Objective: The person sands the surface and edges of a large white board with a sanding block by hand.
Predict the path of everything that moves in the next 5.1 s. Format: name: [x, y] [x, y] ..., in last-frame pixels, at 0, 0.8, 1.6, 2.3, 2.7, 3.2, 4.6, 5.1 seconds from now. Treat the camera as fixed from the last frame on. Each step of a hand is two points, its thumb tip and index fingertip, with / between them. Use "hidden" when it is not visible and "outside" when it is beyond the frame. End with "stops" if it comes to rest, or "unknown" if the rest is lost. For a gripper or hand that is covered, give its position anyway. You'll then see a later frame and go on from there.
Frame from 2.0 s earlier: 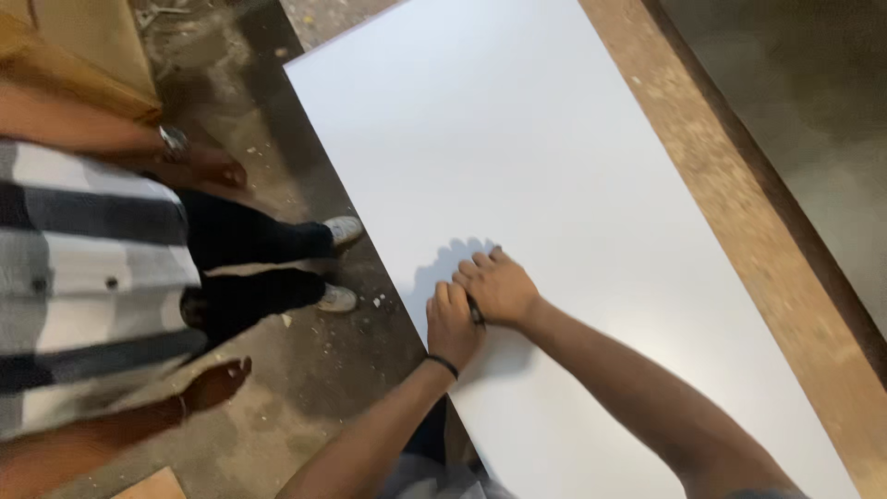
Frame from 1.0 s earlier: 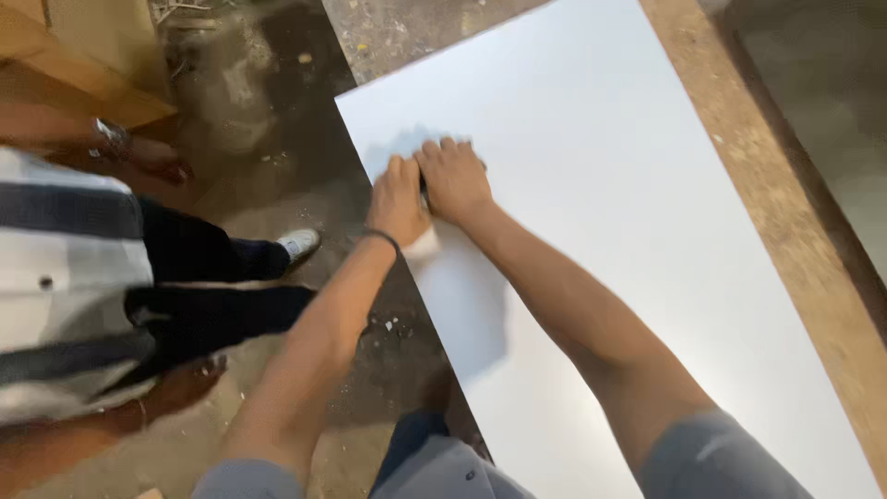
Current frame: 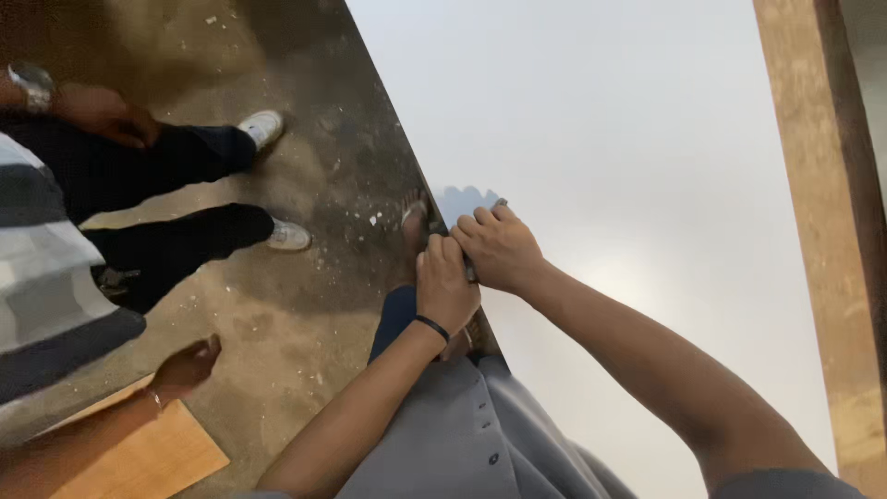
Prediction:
small sanding block: [467, 258] outside [440, 163] outside outside outside outside outside
left hand: [463, 275]/[463, 260] [327, 34]/outside [422, 167]/[435, 154] outside outside outside outside outside
right hand: [472, 251]/[472, 242] outside [449, 153]/[452, 146] outside outside outside outside outside

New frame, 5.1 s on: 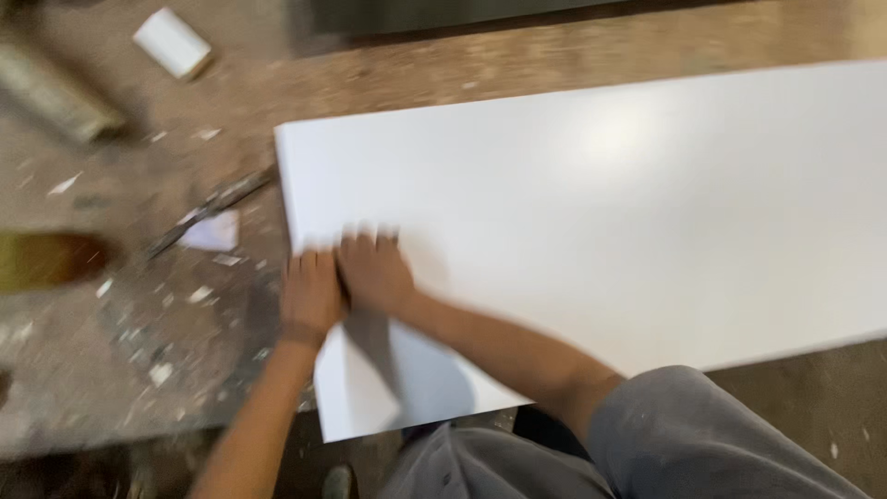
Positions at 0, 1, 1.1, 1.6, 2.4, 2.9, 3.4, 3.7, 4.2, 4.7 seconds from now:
small sanding block: [340, 274] [617, 98] [618, 118] [679, 349] [697, 107] [719, 207] [750, 335] [765, 245] [771, 78] [789, 260]
left hand: [336, 277]/[333, 266] [595, 106]/[607, 94] [596, 120]/[610, 108] [661, 340]/[669, 338] [673, 121]/[683, 106] [699, 213]/[710, 206] [738, 334]/[749, 330] [742, 248]/[754, 240] [752, 91]/[761, 78] [769, 265]/[786, 254]
right hand: [352, 258]/[352, 252] [633, 91]/[623, 81] [636, 103]/[624, 92] [695, 337]/[681, 324] [713, 109]/[700, 94] [734, 207]/[726, 197] [753, 329]/[750, 313] [781, 241]/[770, 233] [784, 83]/[773, 73] [795, 260]/[794, 248]

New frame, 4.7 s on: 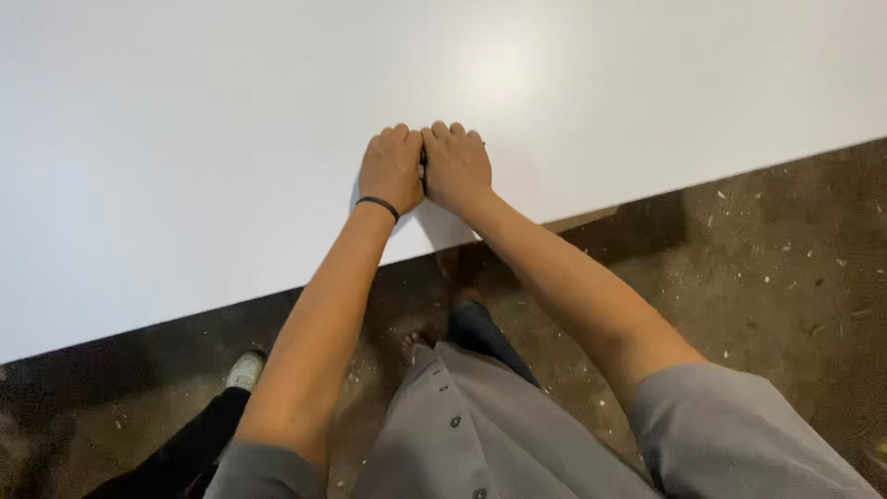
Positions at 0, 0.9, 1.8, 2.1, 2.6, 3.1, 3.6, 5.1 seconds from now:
small sanding block: [423, 161] [446, 4] [494, 212] [526, 187] outside [514, 10] [572, 195] [546, 171]
left hand: [409, 169]/[413, 153] [429, 12]/outside [481, 222]/[489, 205] [511, 195]/[515, 185] outside [505, 16]/[510, 0] [553, 201]/[562, 188] [538, 176]/[544, 163]
right hand: [423, 159]/[427, 146] outside [504, 209]/[501, 197] [533, 181]/[526, 170] outside outside [586, 183]/[575, 174] [562, 158]/[558, 154]

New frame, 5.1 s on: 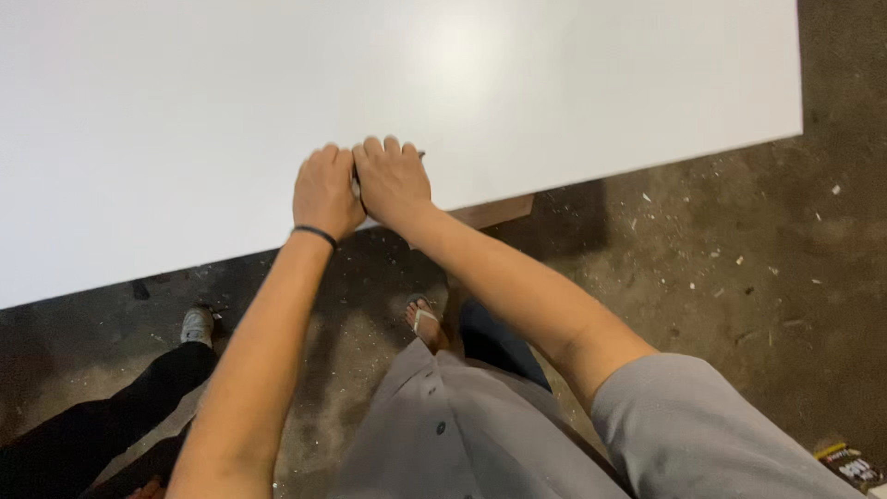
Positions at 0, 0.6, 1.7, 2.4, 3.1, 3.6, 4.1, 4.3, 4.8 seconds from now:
small sanding block: [355, 180] [442, 80] [454, 163] outside outside [552, 171] outside outside [555, 22]
left hand: [353, 184]/[352, 171] [426, 84]/[431, 69] [444, 162]/[449, 149] [469, 16]/outside [479, 2]/outside [533, 178]/[543, 161] outside outside [548, 28]/[550, 13]
right hand: [367, 166]/[367, 161] [439, 76]/[443, 64] [466, 143]/[461, 140] [479, 3]/outside outside [564, 158]/[557, 152] outside outside [569, 6]/[558, 4]

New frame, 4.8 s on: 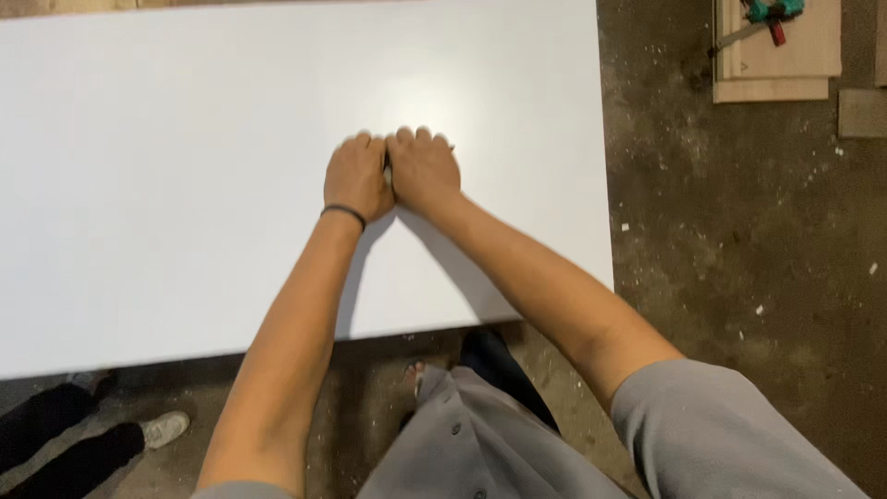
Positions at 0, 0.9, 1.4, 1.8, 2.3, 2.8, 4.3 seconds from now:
small sanding block: [388, 166] [453, 133] [447, 25] [438, 251] [498, 271] [520, 48] [576, 188]
left hand: [382, 171]/[382, 159] [441, 135]/[443, 126] [441, 44]/[439, 19] [427, 258]/[428, 244] [484, 270]/[486, 262] [508, 53]/[509, 44] [564, 193]/[568, 178]
right hand: [400, 155]/[396, 149] [458, 126]/[453, 121] [456, 14]/[447, 5] [451, 244]/[446, 235] [506, 259]/[496, 248] [528, 45]/[517, 37] [587, 185]/[579, 177]

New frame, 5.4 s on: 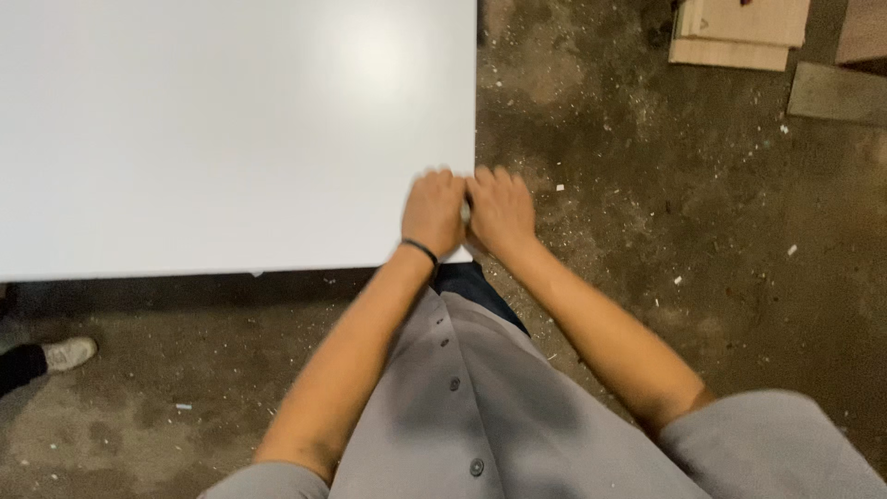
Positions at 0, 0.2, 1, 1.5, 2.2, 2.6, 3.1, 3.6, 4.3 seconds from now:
small sanding block: [467, 205] [466, 282] [308, 220] outside outside [277, 285] [465, 280] [398, 255] outside
left hand: [454, 208]/[457, 191] [453, 290]/[455, 277] [305, 237]/[288, 235] outside outside [289, 295]/[265, 297] [455, 297]/[454, 282] [385, 260]/[393, 236] outside
right hand: [479, 200]/[470, 191] [479, 276]/[466, 267] [313, 216]/[296, 204] outside outside [268, 263]/[267, 261] [472, 275]/[461, 265] [408, 247]/[405, 235] outside

